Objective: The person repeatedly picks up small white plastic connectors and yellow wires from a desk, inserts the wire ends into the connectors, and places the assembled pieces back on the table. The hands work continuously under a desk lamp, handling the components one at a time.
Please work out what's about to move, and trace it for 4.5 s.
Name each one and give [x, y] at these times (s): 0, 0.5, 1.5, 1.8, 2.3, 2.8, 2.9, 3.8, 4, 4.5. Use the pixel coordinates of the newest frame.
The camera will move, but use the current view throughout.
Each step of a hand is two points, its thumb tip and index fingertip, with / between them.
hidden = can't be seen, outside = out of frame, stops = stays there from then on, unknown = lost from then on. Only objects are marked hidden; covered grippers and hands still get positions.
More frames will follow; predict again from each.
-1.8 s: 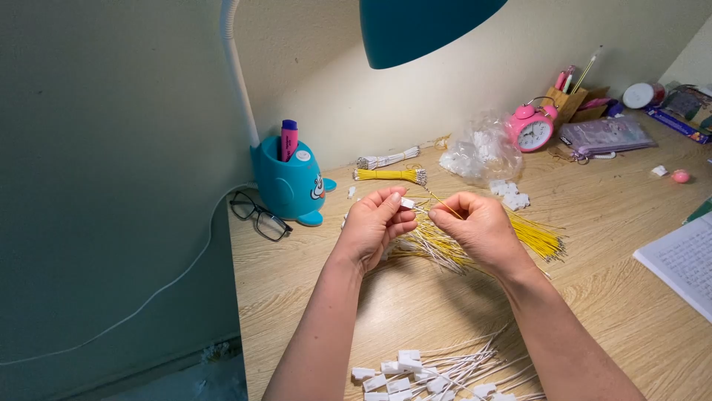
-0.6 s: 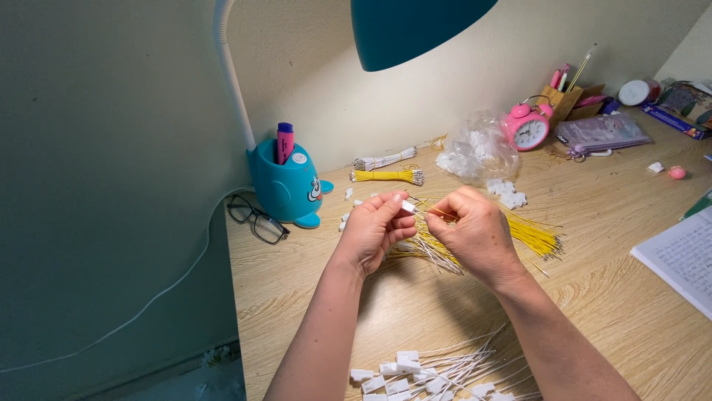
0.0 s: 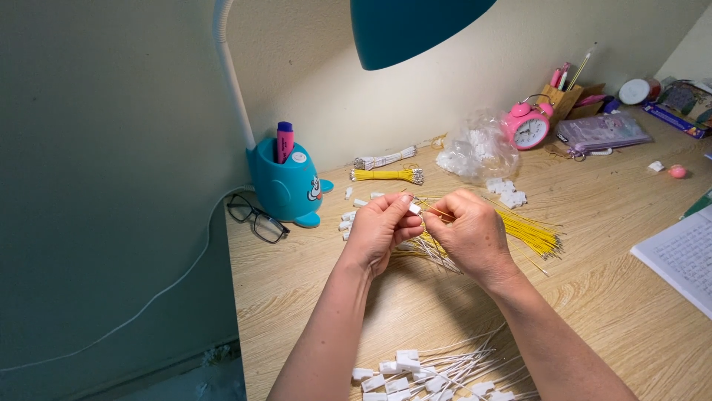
white connector with white wire: [414, 208] [399, 205] hidden hidden hidden hidden hidden hidden hidden hidden
white connector with white wire: [407, 354] [407, 354] [404, 346] [413, 251] [413, 210] [398, 203] [395, 204] [405, 207] [409, 197] [403, 200]
yellow wires with metal tips: [441, 213] [449, 186] [401, 327] [428, 245] [439, 203] [427, 205] [429, 198] [411, 222] [417, 215] [433, 209]
left hand: [407, 197]/[412, 198] [389, 196]/[390, 190] [393, 191]/[394, 179] [400, 194]/[403, 186] [420, 199]/[419, 199] [393, 188]/[400, 190] [390, 187]/[396, 189] [403, 189]/[405, 195] [405, 190]/[408, 187] [397, 192]/[401, 190]
right hand: [429, 217]/[433, 218] [442, 194]/[436, 191] [407, 366]/[417, 344] [413, 260]/[418, 266] [412, 215]/[412, 210] [429, 208]/[423, 204] [429, 207]/[424, 198] [420, 233]/[414, 229] [422, 225]/[420, 221] [435, 212]/[440, 215]

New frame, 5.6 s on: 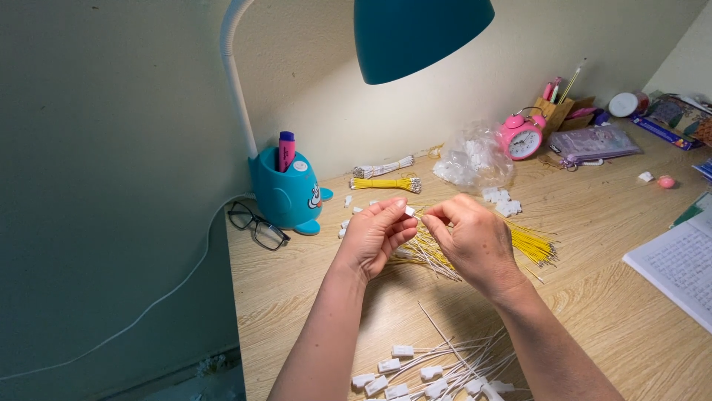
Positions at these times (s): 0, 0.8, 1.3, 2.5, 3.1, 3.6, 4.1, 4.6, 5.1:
white connector with white wire: [491, 392] [491, 392] [491, 392] [491, 392] [491, 392] [491, 392] [491, 392] [489, 394] [462, 336]
left hand: [404, 202]/[406, 201] [407, 204]/[410, 204] [407, 202]/[410, 202] [403, 200]/[403, 200] [408, 202]/[407, 202] [407, 205]/[405, 205] [404, 205]/[400, 204] [391, 199]/[382, 187] [408, 201]/[407, 192]
right hand: [427, 216]/[431, 222] [424, 219]/[431, 225] [427, 218]/[435, 225] [431, 219]/[439, 226] [431, 217]/[439, 224] [426, 218]/[433, 226] [423, 221]/[427, 226] [429, 330]/[450, 331] [452, 258]/[462, 269]

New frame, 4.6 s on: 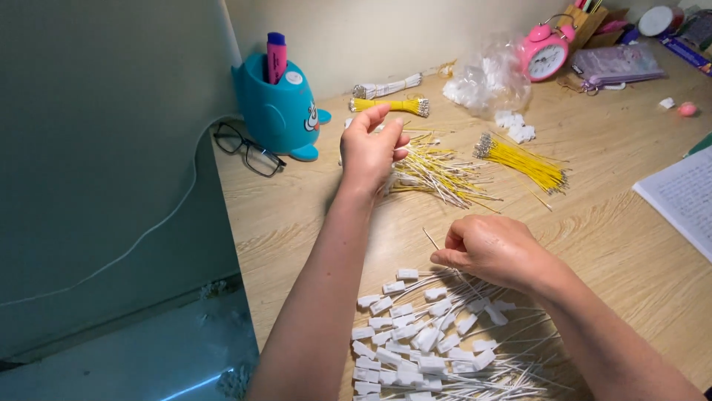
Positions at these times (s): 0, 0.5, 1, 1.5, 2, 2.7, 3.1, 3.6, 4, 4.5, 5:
white connector with white wire: [496, 315] [474, 262] [459, 147] [428, 126] [431, 126] [430, 126] [430, 128] [430, 128] [423, 136] [426, 136] [453, 128]
small bunch of yellow wires: hidden hidden hidden hidden hidden [535, 125] [533, 120] [549, 104] [470, 117] [452, 134] [472, 126]
left hand: [399, 120]/[388, 106] [418, 121]/[417, 112] [458, 132]/[471, 140] [426, 129]/[429, 118] [418, 123]/[420, 120] [417, 123]/[418, 122] [418, 125]/[419, 122] [419, 125]/[422, 123] [417, 132]/[416, 128] [420, 130]/[422, 127] [438, 119]/[444, 123]
right hand: [435, 257]/[456, 258] [464, 185]/[474, 196] [539, 99]/[531, 114] [504, 167]/[507, 163] [498, 168]/[507, 156] [541, 134]/[540, 138] [533, 136]/[532, 129] [546, 110]/[537, 114] [456, 125]/[461, 115] [446, 141]/[443, 141] [475, 129]/[470, 135]

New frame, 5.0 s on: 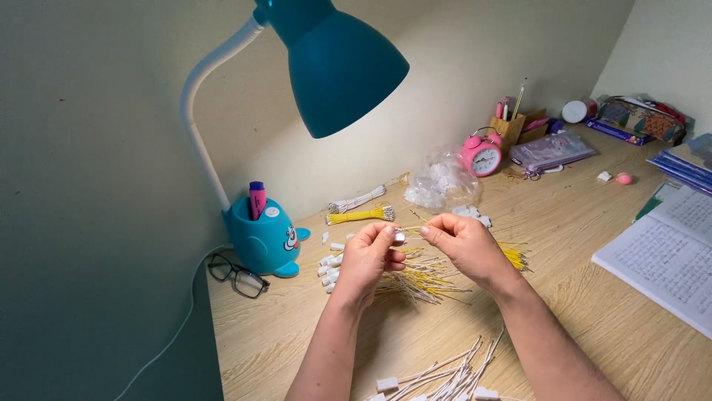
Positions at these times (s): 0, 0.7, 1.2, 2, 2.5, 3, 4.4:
small bunch of yellow wires: [421, 228] [440, 221] [438, 225] [436, 229] [434, 228] [435, 231] [423, 224]

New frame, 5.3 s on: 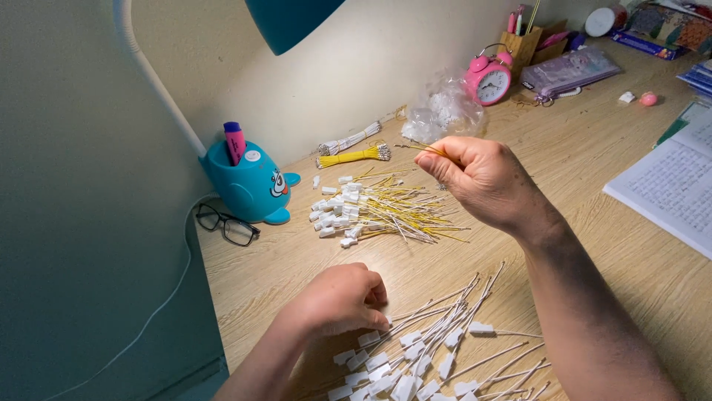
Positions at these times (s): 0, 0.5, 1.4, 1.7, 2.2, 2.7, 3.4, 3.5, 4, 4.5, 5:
white connector with white wire: [385, 321] [361, 199] [394, 169] [396, 168] [396, 171] [388, 166] [388, 171] [388, 171] [390, 172] [388, 171] [396, 172]
small bunch of yellow wires: [432, 150] [465, 111] [419, 164] [421, 160] [422, 157] [443, 159] [444, 160] [442, 160] [439, 163] [436, 160] [433, 163]
left hand: [386, 329]/[381, 307] [359, 210]/[364, 205] [389, 159]/[399, 159] [391, 158]/[400, 159] [390, 160]/[400, 161] [382, 165]/[390, 157] [378, 156]/[391, 160] [378, 156]/[391, 160] [381, 156]/[393, 159] [380, 157]/[390, 160] [387, 161]/[396, 164]
right hand: [421, 158]/[442, 181] [460, 126]/[457, 144] [428, 174]/[425, 173] [430, 172]/[428, 171] [435, 162]/[431, 163] [432, 169]/[433, 170] [436, 168]/[435, 168] [436, 168]/[435, 168] [433, 171]/[431, 170] [428, 165]/[425, 165] [422, 170]/[424, 172]

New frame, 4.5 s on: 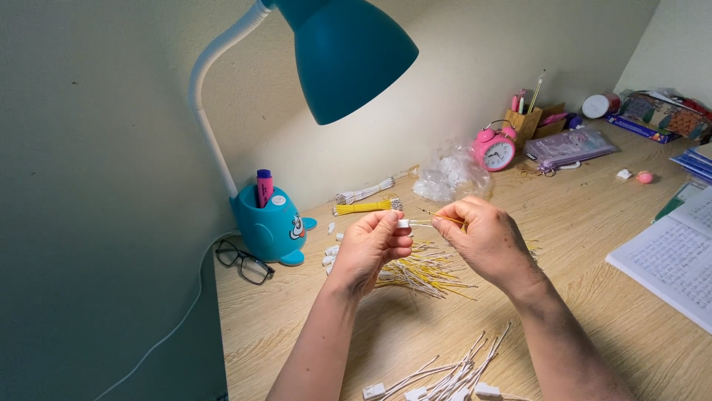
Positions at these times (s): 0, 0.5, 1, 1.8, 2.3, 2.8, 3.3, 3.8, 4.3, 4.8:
small bunch of yellow wires: [447, 218] [444, 221] [441, 222] [436, 222] [438, 226] [435, 226] [434, 223] [428, 219] [443, 194] [436, 204]
left hand: [396, 211]/[405, 214] [402, 215]/[410, 218] [407, 217]/[414, 220] [404, 214]/[411, 217] [409, 218]/[413, 221] [408, 217]/[412, 221] [410, 216]/[414, 219] [382, 221]/[380, 218] [385, 385]/[380, 356] [366, 362]/[366, 363]
right hand: [439, 222]/[436, 221] [434, 226]/[435, 228] [432, 224]/[432, 228] [426, 227]/[429, 230] [429, 230]/[433, 233] [425, 230]/[428, 232] [422, 228]/[427, 231] [418, 227]/[415, 241] [439, 207]/[444, 213] [434, 217]/[446, 225]

